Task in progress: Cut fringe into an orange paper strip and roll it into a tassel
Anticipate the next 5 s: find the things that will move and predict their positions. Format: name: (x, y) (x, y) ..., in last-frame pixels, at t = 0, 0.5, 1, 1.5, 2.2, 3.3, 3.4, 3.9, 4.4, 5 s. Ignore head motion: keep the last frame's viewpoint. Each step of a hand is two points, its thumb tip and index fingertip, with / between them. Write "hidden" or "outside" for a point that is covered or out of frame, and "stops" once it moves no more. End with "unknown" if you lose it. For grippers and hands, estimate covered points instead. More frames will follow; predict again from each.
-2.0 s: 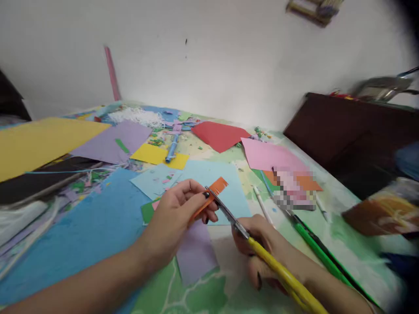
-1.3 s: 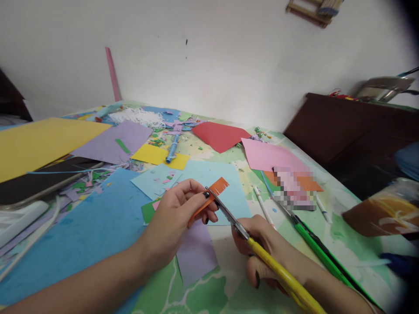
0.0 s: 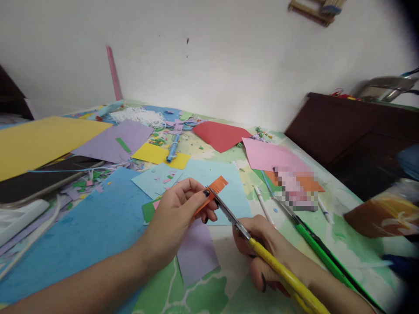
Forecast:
right hand: (240, 285)/(260, 252) (237, 287)/(258, 254) (237, 285)/(258, 254) (237, 282)/(257, 254) (233, 285)/(258, 254) (241, 292)/(258, 251) (244, 294)/(256, 250) (243, 284)/(259, 252) (243, 280)/(259, 252) (240, 284)/(259, 252)

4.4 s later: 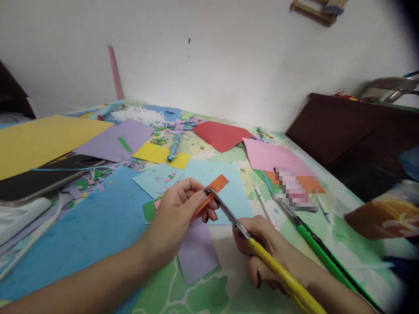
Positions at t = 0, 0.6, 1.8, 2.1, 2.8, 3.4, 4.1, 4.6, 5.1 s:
right hand: (244, 280)/(259, 253) (241, 284)/(259, 253) (236, 283)/(257, 253) (236, 282)/(253, 257) (238, 274)/(258, 251) (243, 278)/(260, 251) (246, 280)/(262, 252) (235, 278)/(259, 252) (238, 276)/(259, 251)

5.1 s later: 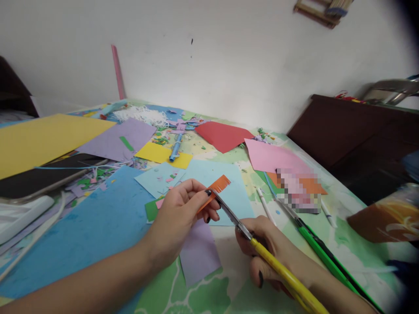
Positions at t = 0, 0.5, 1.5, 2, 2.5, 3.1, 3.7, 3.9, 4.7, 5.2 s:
right hand: (241, 278)/(262, 252) (238, 281)/(258, 253) (245, 285)/(262, 253) (244, 282)/(260, 255) (239, 281)/(259, 253) (238, 277)/(261, 253) (241, 280)/(258, 254) (240, 275)/(259, 253) (240, 271)/(263, 251) (238, 277)/(260, 254)

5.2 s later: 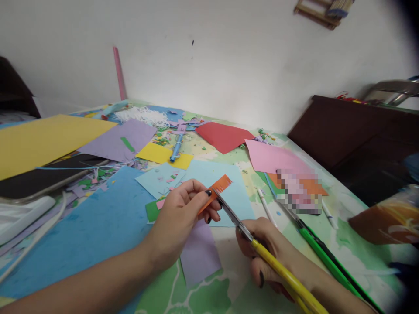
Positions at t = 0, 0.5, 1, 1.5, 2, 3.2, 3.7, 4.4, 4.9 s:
right hand: (239, 279)/(261, 255) (240, 279)/(260, 254) (239, 277)/(260, 257) (237, 279)/(259, 256) (261, 284)/(258, 252) (244, 287)/(256, 255) (244, 276)/(259, 254) (237, 279)/(260, 255) (244, 280)/(257, 255)

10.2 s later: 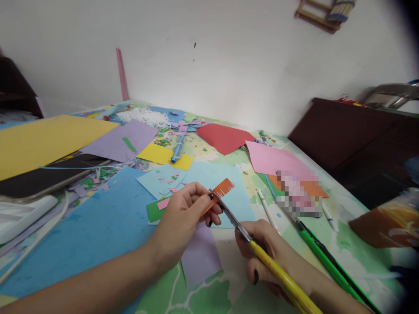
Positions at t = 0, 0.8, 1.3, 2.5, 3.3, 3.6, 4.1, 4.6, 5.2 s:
right hand: (238, 279)/(259, 257) (243, 278)/(257, 256) (243, 289)/(259, 258) (236, 279)/(258, 257) (241, 282)/(261, 258) (246, 283)/(256, 256) (243, 277)/(257, 256) (251, 283)/(259, 258) (243, 275)/(259, 257)

